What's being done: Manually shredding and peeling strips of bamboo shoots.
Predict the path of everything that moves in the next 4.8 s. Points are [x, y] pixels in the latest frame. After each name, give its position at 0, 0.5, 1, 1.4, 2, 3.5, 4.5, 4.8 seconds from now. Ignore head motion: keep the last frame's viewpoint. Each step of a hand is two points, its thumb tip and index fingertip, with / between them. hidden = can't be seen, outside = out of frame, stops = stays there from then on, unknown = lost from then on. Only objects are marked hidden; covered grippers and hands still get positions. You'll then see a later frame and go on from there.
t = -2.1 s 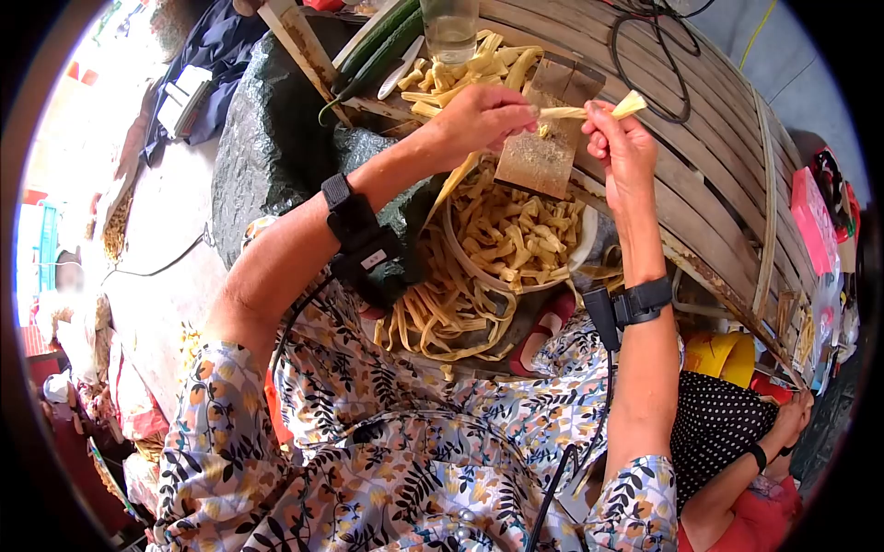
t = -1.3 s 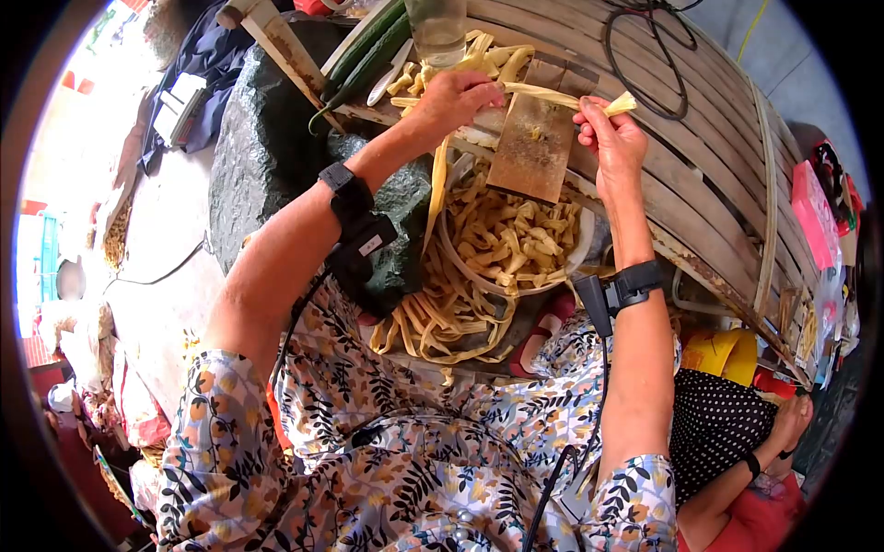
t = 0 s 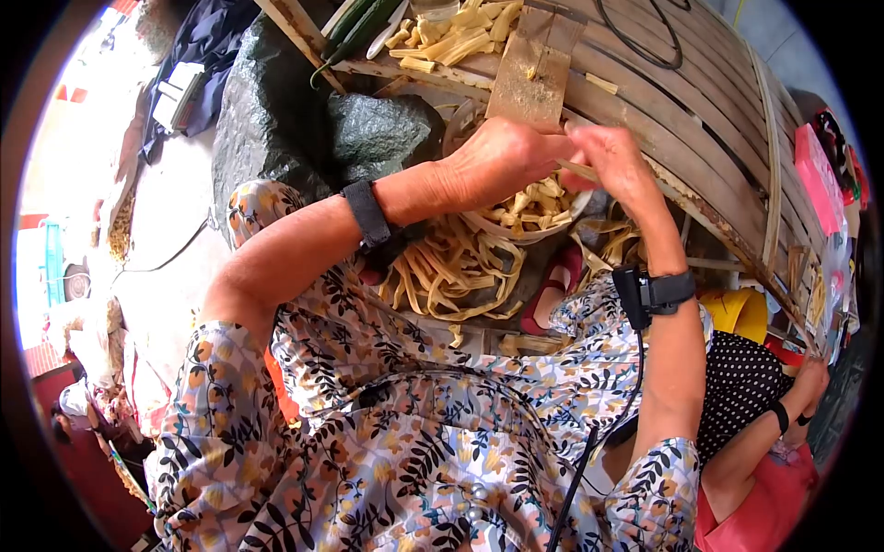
long pale yellow strip: [569, 167] [551, 104] [513, 147] [532, 114] [538, 114] [522, 32] [521, 82] [553, 133]
left hand: [552, 171]/[561, 154] [571, 74]/[570, 93] [536, 136]/[547, 154] [525, 96]/[532, 101] [524, 96]/[533, 119] [509, 32]/[501, 44] [506, 90]/[510, 99] [536, 131]/[533, 126]
right hand: [568, 139]/[562, 152] [583, 191]/[551, 186] [525, 144]/[523, 116] [533, 115]/[536, 114] [581, 96]/[578, 92] [587, 37]/[578, 45] [580, 107]/[591, 98] [563, 118]/[554, 122]

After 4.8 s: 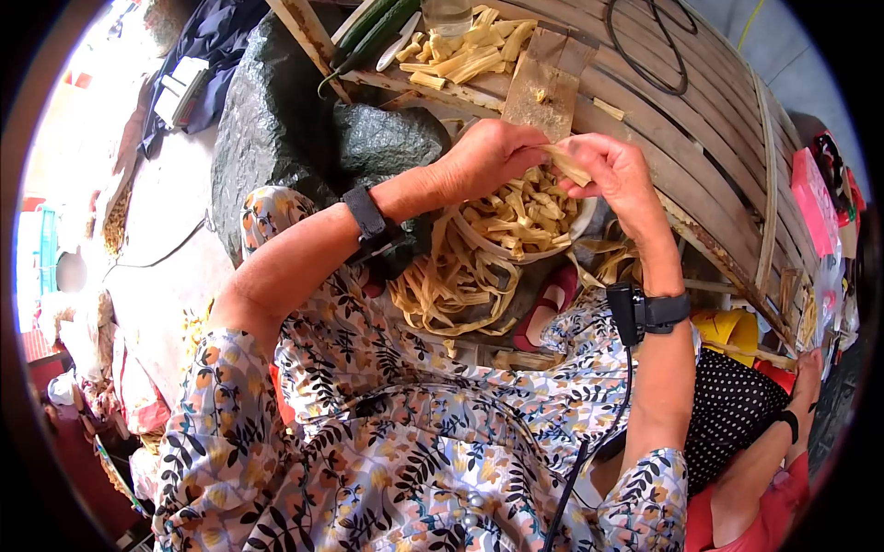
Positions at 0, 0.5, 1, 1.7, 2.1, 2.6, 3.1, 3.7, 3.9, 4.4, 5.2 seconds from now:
long pale yellow strip: [561, 160] [546, 159] [530, 209] [535, 173] [551, 156] [556, 158] [549, 155] [565, 152] [549, 154] [546, 144] [545, 86]
left hand: [545, 157]/[542, 151] [531, 168]/[530, 162] [529, 191]/[521, 174] [548, 191]/[565, 219] [544, 151]/[557, 160] [539, 143]/[542, 146] [540, 133]/[545, 144] [538, 162]/[540, 180] [528, 148]/[532, 168] [523, 137]/[527, 160] [527, 85]/[524, 101]
right hand: [572, 146]/[562, 149] [606, 137]/[598, 115] [529, 210]/[519, 222] [538, 170]/[531, 149] [558, 157]/[568, 133] [545, 158]/[541, 154] [580, 138]/[576, 129] [548, 150]/[547, 149] [572, 148]/[568, 143] [578, 139]/[568, 136] [587, 79]/[583, 81]

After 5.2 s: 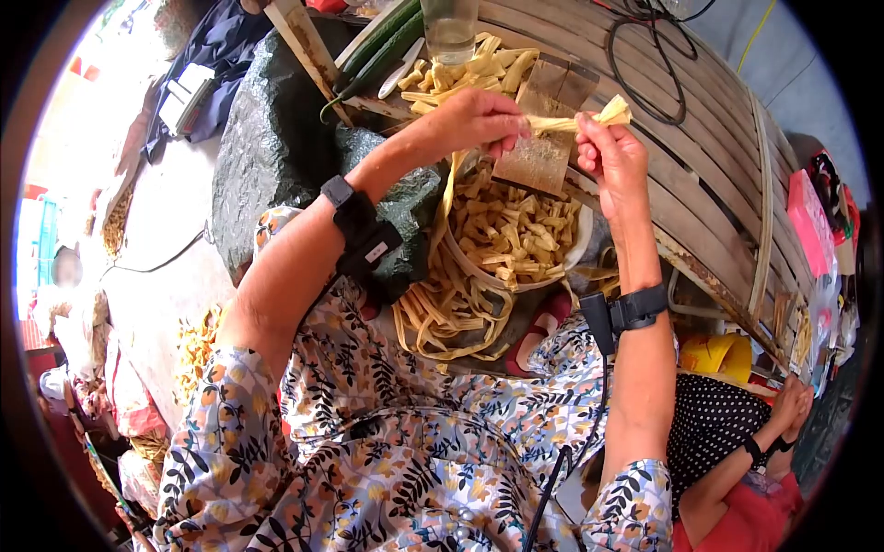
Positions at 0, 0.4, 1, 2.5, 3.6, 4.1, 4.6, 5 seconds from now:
long pale yellow strip: [543, 124] [554, 90] [524, 105] [536, 220] [568, 208] [542, 223] [548, 205] [539, 205]
left hand: [525, 123]/[522, 139] [542, 86]/[534, 94] [520, 108]/[521, 124] [537, 220]/[535, 214] [576, 213]/[577, 239] [543, 227]/[556, 244] [550, 190]/[545, 209] [539, 184]/[542, 207]
right hand: [584, 118]/[580, 119] [594, 96]/[592, 97] [565, 168]/[565, 164] [558, 193]/[569, 205] [591, 212]/[578, 186] [530, 234]/[527, 198] [543, 205]/[543, 200] [560, 193]/[557, 188]

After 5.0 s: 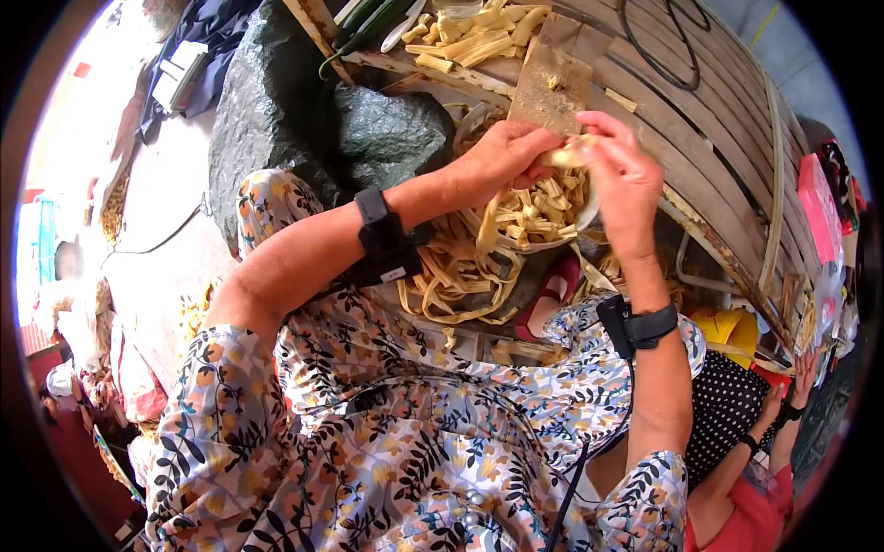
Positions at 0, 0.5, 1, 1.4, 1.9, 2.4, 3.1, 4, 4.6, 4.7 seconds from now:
long pale yellow strip: [558, 159] [562, 153] [557, 126] [577, 32] [541, 32] [457, 109] [555, 154] [559, 168] [570, 148] [573, 138]
left hand: [558, 136]/[560, 162] [553, 154]/[555, 177] [537, 129]/[529, 150] [557, 26]/[552, 39] [517, 31]/[514, 38] [502, 43]/[505, 55] [547, 163]/[556, 136] [575, 179]/[580, 210] [566, 131]/[558, 151] [571, 150]/[547, 155]
right hand: [581, 146]/[578, 140] [577, 149]/[571, 143] [629, 116]/[611, 117] [663, 77]/[651, 74] [613, 49]/[608, 51] [608, 77]/[599, 90] [594, 135]/[594, 140] [547, 176]/[545, 146] [554, 147]/[556, 142] [558, 153]/[565, 147]

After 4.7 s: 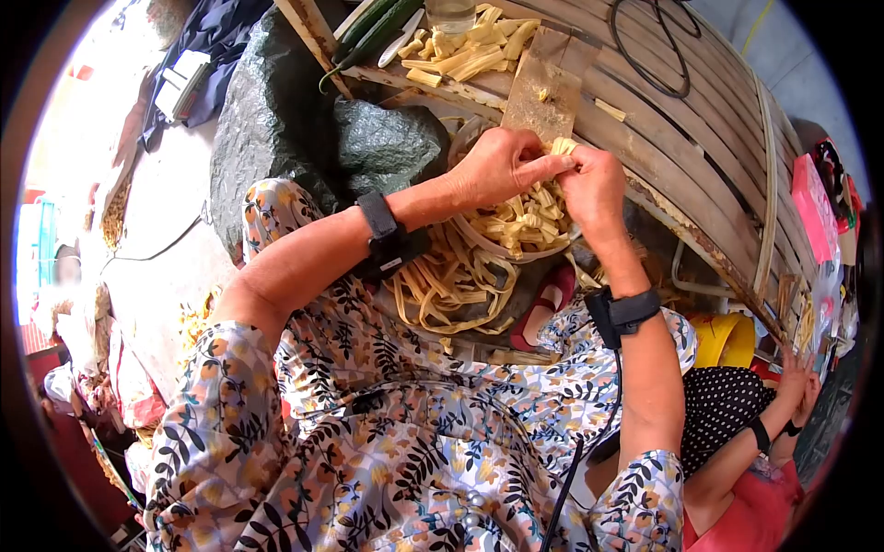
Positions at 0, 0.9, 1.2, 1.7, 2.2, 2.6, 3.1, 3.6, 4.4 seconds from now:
long pale yellow strip: [561, 148] [570, 150] [559, 145] [558, 136] [552, 69] [556, 54] [460, 148] [526, 155] [533, 148]
left hand: [558, 158]/[537, 165] [541, 155]/[543, 179] [540, 138]/[536, 164] [536, 131]/[533, 156] [528, 64]/[523, 80] [538, 50]/[532, 61] [516, 90]/[526, 105] [531, 146]/[538, 155] [529, 138]/[526, 151]
right hand: [547, 162]/[554, 157] [550, 155]/[546, 149] [584, 139]/[576, 137] [593, 123]/[579, 129] [605, 75]/[592, 79] [604, 61]/[593, 64] [567, 122]/[559, 128] [579, 148]/[574, 129] [554, 165]/[511, 173]

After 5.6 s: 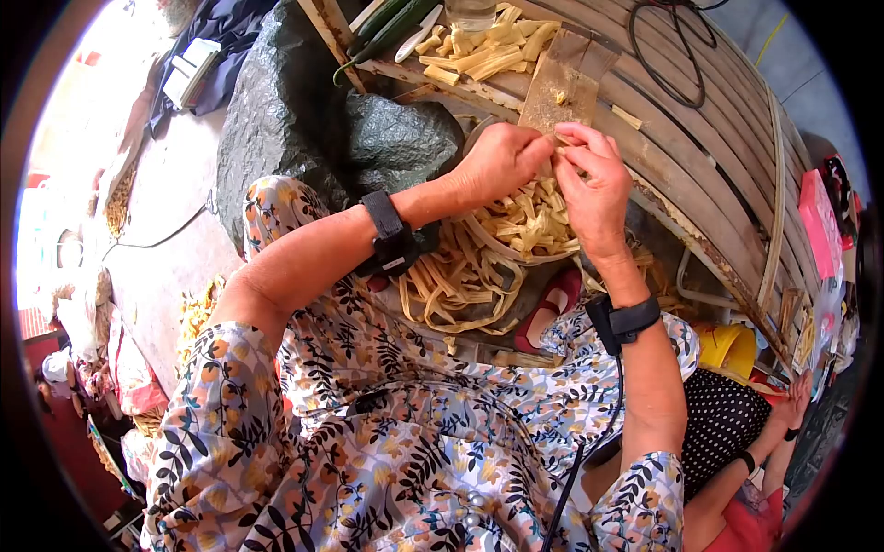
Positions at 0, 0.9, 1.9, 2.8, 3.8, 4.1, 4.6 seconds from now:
long pale yellow strip: [561, 142] [590, 149] [568, 135] [557, 137] [562, 117] stops
left hand: [550, 143]/[540, 156] [550, 152]/[545, 178] [565, 144]/[566, 159] [545, 142]/[546, 155] [550, 119]/[550, 129] [549, 129]/[552, 127] [557, 129]/[565, 130]
right hand: [559, 161]/[560, 151] [573, 150]/[568, 146] [581, 125]/[573, 120] [567, 143]/[559, 130] [585, 110]/[567, 108] [587, 111]/[578, 104] [581, 116]/[572, 106]

